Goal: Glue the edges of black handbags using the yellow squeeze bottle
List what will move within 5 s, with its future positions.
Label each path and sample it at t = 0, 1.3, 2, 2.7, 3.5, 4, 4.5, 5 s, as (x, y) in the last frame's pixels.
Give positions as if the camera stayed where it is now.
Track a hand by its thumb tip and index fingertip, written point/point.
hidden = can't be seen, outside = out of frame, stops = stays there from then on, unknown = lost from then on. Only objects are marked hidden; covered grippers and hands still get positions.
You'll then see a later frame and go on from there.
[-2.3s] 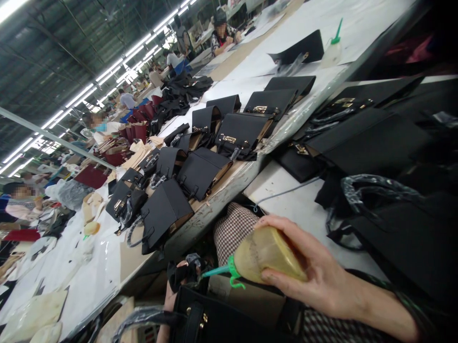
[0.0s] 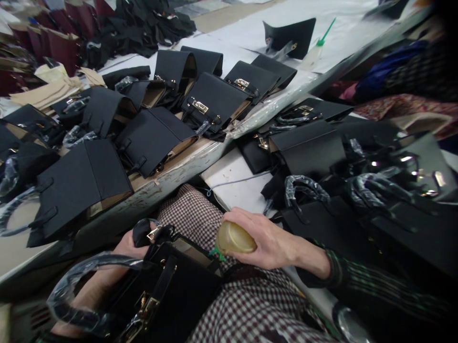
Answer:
yellow squeeze bottle with green nozzle: (234, 239) (243, 227) (217, 212) (216, 214) (221, 225) (229, 222) (230, 236) (235, 249)
black handbag with gold clasp: (168, 293) hidden (168, 282) (170, 284) (172, 288) stops
right hand: (227, 254)/(221, 225) (237, 230)/(236, 217) (209, 220)/(213, 199) (211, 221)/(213, 204) (216, 228)/(218, 219) (223, 220)/(226, 216) (223, 234)/(225, 229) (229, 247)/(227, 239)

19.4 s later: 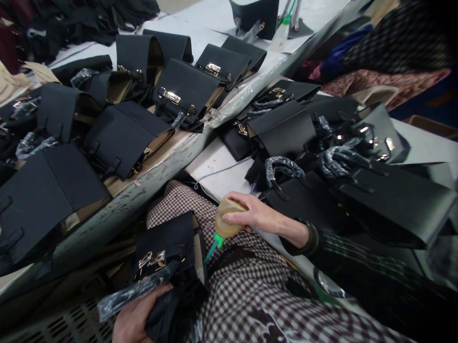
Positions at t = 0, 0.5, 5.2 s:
yellow squeeze bottle with green nozzle: (229, 219) (231, 226) (322, 226)
left hand: (167, 306)/(168, 289) (169, 305)/(171, 288) (281, 180)/(275, 181)
right hand: (223, 219)/(224, 212) (224, 226)/(224, 217) (333, 208)/(311, 225)

